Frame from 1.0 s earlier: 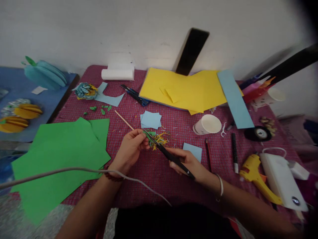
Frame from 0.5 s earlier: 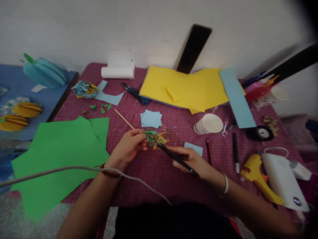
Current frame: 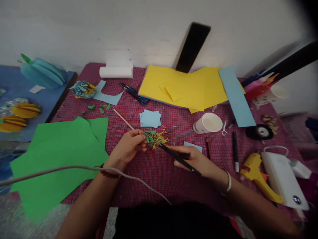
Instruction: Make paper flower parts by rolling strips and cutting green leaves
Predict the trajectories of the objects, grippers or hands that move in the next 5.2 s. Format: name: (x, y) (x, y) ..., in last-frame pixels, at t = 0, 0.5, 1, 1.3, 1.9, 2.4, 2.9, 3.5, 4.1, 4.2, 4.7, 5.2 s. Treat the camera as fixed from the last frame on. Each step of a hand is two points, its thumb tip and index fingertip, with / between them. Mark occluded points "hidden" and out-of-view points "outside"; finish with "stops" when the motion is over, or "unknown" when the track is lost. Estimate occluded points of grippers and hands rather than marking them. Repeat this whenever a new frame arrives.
large black-handled scissors: (172, 153) (172, 149) (164, 151) (170, 150) (169, 152) (172, 143) (176, 140) (177, 141) (158, 161) (159, 162) (168, 165) (168, 165)
small green paper leaf piece: (148, 136) (146, 135) (143, 137) (143, 139) (144, 136) (147, 137) (152, 133) (153, 135) (155, 144) (159, 151) (164, 156) (165, 150)
left hand: (149, 138)/(144, 138) (146, 136)/(142, 137) (141, 135)/(138, 137) (141, 138)/(138, 139) (146, 137)/(144, 136) (144, 136)/(143, 138) (154, 138)/(156, 137) (152, 136)/(151, 138) (155, 147)/(151, 148) (158, 152)/(154, 154) (164, 154)/(162, 154) (169, 151)/(163, 150)
right hand: (172, 164)/(163, 147) (173, 161)/(164, 144) (174, 161)/(164, 147) (175, 170)/(168, 144) (175, 168)/(168, 146) (178, 154)/(172, 138) (180, 152)/(176, 136) (180, 153)/(176, 136) (169, 170)/(160, 158) (169, 169)/(161, 158) (167, 157)/(168, 161) (168, 152)/(169, 155)

